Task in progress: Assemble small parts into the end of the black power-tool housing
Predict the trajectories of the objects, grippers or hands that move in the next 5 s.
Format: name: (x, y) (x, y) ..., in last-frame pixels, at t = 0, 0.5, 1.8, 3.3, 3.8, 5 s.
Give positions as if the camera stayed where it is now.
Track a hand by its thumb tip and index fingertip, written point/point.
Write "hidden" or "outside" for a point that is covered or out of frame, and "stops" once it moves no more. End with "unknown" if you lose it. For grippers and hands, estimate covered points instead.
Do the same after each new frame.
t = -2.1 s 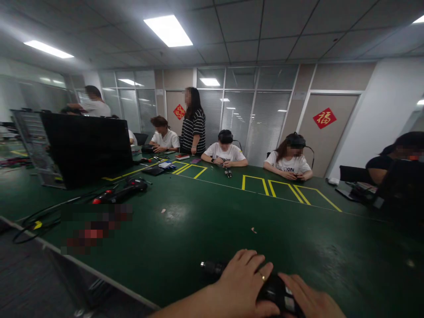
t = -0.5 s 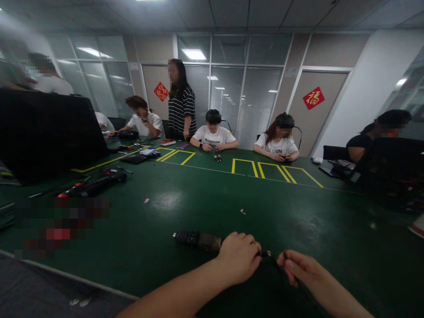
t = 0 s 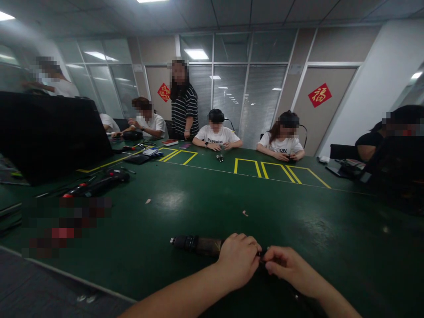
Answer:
right hand: (265, 264)/(267, 270) (265, 264)/(270, 275) (263, 266)/(266, 278) (264, 265)/(264, 271) stops

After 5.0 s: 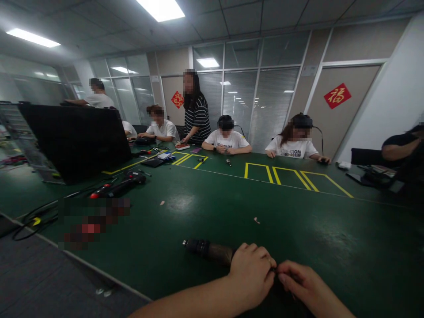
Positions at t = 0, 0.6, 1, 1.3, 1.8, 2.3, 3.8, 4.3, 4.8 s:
left hand: (274, 274)/(274, 271) (275, 276)/(270, 269) (276, 276)/(270, 269) (273, 278)/(268, 270) (275, 278)/(271, 270) (272, 278)/(270, 270) (271, 279)/(266, 276) (273, 283)/(270, 275) (273, 283)/(269, 277)

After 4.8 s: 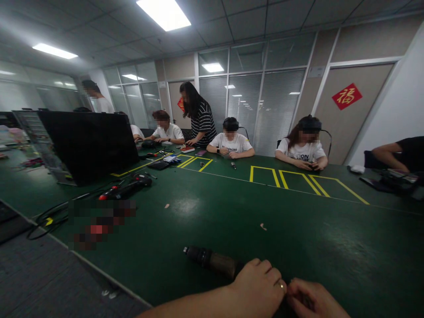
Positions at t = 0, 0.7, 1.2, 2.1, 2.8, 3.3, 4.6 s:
right hand: (288, 301)/(291, 310) (286, 298)/(287, 309) (285, 297)/(288, 308) stops

